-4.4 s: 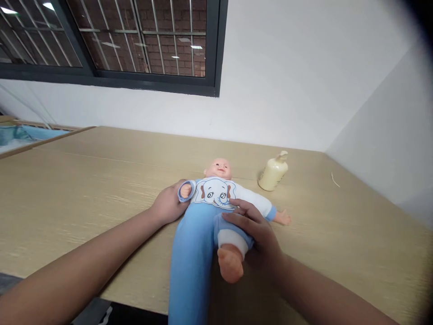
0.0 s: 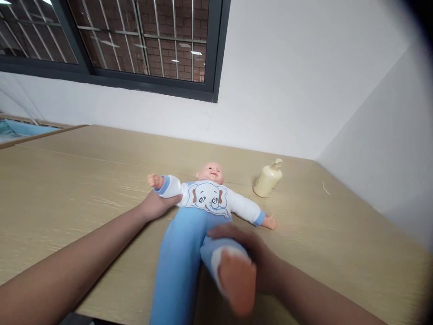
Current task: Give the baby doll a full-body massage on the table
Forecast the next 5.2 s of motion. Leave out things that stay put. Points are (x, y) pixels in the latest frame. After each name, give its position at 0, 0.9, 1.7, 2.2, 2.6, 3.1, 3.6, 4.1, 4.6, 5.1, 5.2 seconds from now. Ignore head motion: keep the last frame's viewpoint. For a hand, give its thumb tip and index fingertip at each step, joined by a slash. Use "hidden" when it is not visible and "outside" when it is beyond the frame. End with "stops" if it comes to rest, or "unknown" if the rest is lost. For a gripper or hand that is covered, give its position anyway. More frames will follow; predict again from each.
left hand: (183, 196)/(177, 194) (184, 195)/(180, 193) (186, 198)/(182, 195) (178, 188)/(181, 181) (179, 188)/(179, 184) (189, 202)/(183, 202) (183, 198)/(180, 198) (182, 189)/(176, 194) (186, 198)/(180, 213) (188, 199)/(178, 214) (191, 199)/(181, 212)

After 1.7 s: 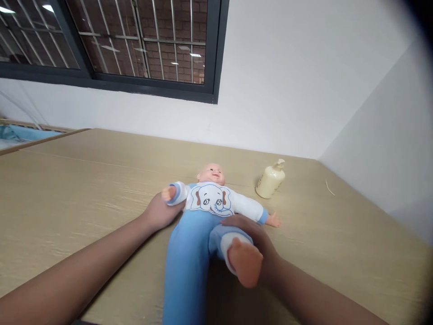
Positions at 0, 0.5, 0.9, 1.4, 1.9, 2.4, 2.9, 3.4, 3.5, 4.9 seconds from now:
baby doll in blue overalls: (204, 219) (205, 219) (205, 218) (205, 219) (203, 220) (205, 217) (204, 217) (205, 217) (205, 217) (222, 202)
left hand: (188, 201)/(184, 197) (180, 191)/(182, 184) (181, 191)/(181, 186) (191, 205)/(185, 204) (185, 201)/(182, 201) (184, 192)/(178, 196) (188, 201)/(182, 216) (190, 201)/(180, 217) (192, 202)/(183, 215) unknown
right hand: (225, 252)/(224, 228) (216, 317)/(203, 300) (215, 305)/(207, 275) (225, 239)/(223, 220) (227, 255)/(218, 236) (227, 317)/(194, 302) outside/(213, 257) (228, 229)/(237, 239) (227, 225)/(234, 235) (250, 215)/(232, 198)

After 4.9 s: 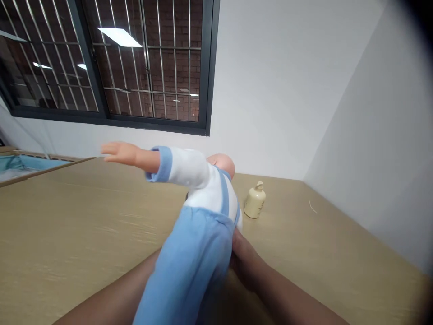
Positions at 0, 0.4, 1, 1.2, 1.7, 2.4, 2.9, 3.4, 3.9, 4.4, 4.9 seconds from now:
baby doll in blue overalls: (208, 219) (203, 231) (208, 232) (207, 231) (206, 231) (206, 231) (205, 233) (207, 238) (207, 236) (208, 240) (208, 240)
right hand: (229, 228)/(218, 216) (219, 239)/(219, 224) (219, 237)/(222, 235) (220, 237)/(223, 238) (221, 240)/(229, 241) (217, 253)/(210, 248) (216, 253)/(207, 236) (215, 254)/(210, 243) (215, 255)/(208, 235) (211, 250)/(212, 227) (218, 237)/(212, 228)

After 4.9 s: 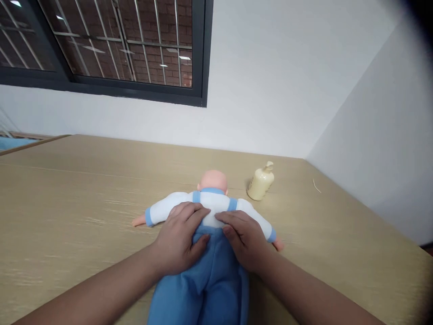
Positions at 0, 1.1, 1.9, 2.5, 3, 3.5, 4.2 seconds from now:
left hand: (205, 233)/(211, 212) (207, 235)/(210, 205) (207, 232)/(206, 195) (209, 231)/(206, 196) (208, 231)/(206, 196) (209, 231)/(206, 197) (203, 218)/(189, 222)
right hand: (223, 228)/(215, 217) (219, 234)/(217, 206) (227, 225)/(231, 198) (234, 214)/(234, 219) (233, 217)/(230, 216) (230, 224)/(240, 234) (229, 227)/(241, 231)

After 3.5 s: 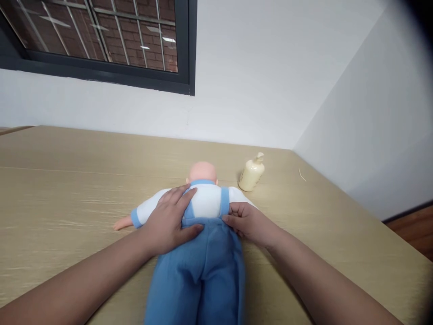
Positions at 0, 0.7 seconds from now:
left hand: (200, 225)/(196, 191) (193, 213)/(179, 218)

